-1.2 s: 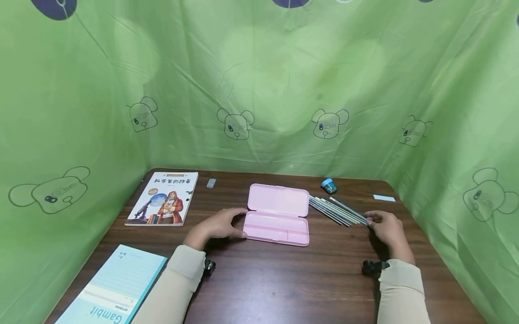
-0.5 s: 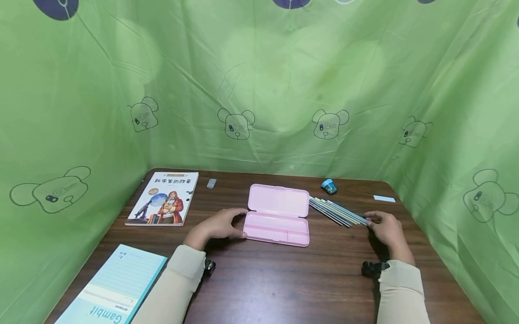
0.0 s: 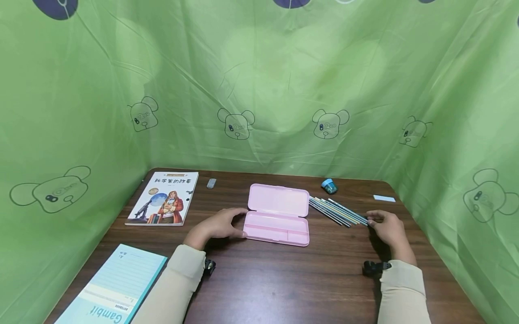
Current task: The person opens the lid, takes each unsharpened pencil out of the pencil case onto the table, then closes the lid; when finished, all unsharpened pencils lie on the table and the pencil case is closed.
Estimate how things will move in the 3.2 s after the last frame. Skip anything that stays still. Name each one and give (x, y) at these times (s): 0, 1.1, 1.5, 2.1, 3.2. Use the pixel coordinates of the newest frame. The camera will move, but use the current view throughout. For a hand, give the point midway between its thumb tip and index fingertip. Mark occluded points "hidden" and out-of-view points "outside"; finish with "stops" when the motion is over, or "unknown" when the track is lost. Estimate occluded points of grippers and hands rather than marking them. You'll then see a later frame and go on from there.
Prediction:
right hand: (370, 219) (308, 203) (309, 201) (295, 216) (292, 219)

